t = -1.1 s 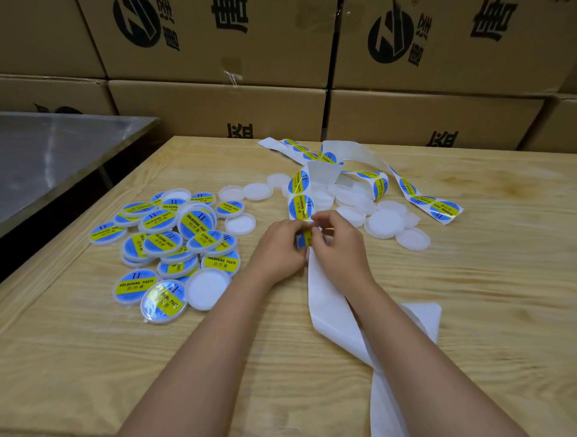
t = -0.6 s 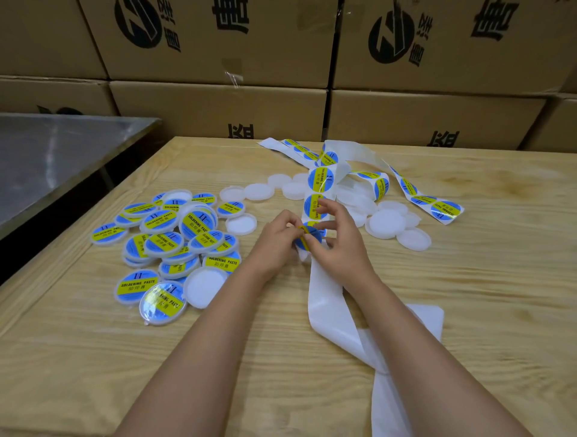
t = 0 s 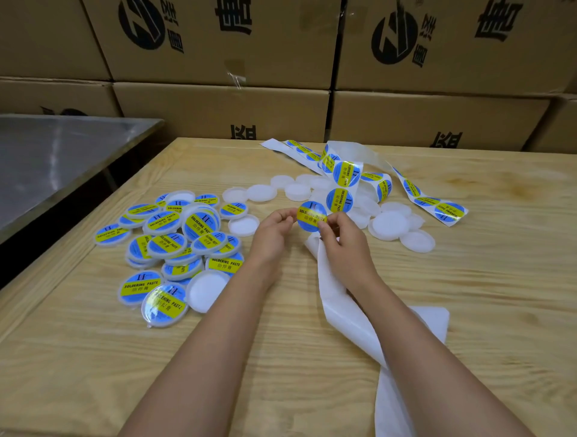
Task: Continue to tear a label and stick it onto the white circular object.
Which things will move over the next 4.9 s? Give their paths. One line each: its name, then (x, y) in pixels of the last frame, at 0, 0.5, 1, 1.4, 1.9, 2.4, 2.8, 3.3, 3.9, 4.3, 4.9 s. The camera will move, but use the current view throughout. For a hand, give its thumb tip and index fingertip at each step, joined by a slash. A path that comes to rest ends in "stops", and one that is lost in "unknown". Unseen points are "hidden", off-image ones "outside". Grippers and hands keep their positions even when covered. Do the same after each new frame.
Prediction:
round blue and yellow label: (311, 216) (321, 213) (320, 213) (328, 207) (325, 204) (336, 193) (320, 206) (311, 221) (310, 224) (312, 222) (315, 221)
white round plastic lid: (261, 191) (261, 191) (273, 203) (288, 217) (298, 225) (307, 227) (304, 222) (308, 225) (309, 226) (312, 224) (315, 222)
left hand: (291, 221)/(302, 214) (285, 223)/(272, 191) (276, 213)/(270, 200) (302, 224)/(286, 197) (298, 225)/(289, 214) (290, 217)/(301, 217) (289, 217)/(299, 219) (294, 217)/(304, 220) (297, 217)/(302, 221) (298, 217)/(301, 220) (309, 217)/(307, 220)
right hand: (320, 223)/(324, 232) (328, 218)/(331, 228) (326, 219)/(329, 228) (335, 215)/(335, 224) (310, 230)/(328, 217) (322, 224)/(337, 207) (330, 214)/(327, 220) (322, 222)/(324, 232) (321, 224)/(323, 235) (320, 225)/(323, 233) (321, 219)/(326, 233)

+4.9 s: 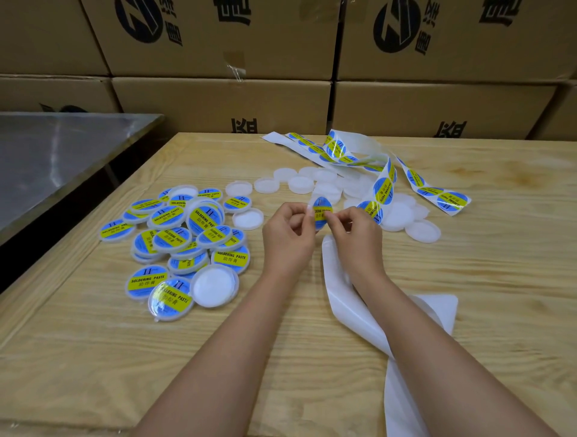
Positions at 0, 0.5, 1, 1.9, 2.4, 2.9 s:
round blue and yellow label: (320, 213) (314, 210) (327, 220) (316, 216) (298, 216) (288, 238)
white round plastic lid: (320, 214) (314, 210) (327, 220) (316, 216) (298, 216) (288, 238)
left hand: (314, 209)/(312, 211) (300, 209)/(304, 209) (316, 213)/(319, 217) (299, 210)/(310, 208) (281, 205)/(288, 201) (265, 232)/(269, 209)
right hand: (326, 211)/(331, 225) (324, 211)/(329, 197) (328, 200)/(344, 216) (331, 211)/(335, 217) (324, 212)/(326, 212) (326, 217)/(322, 222)

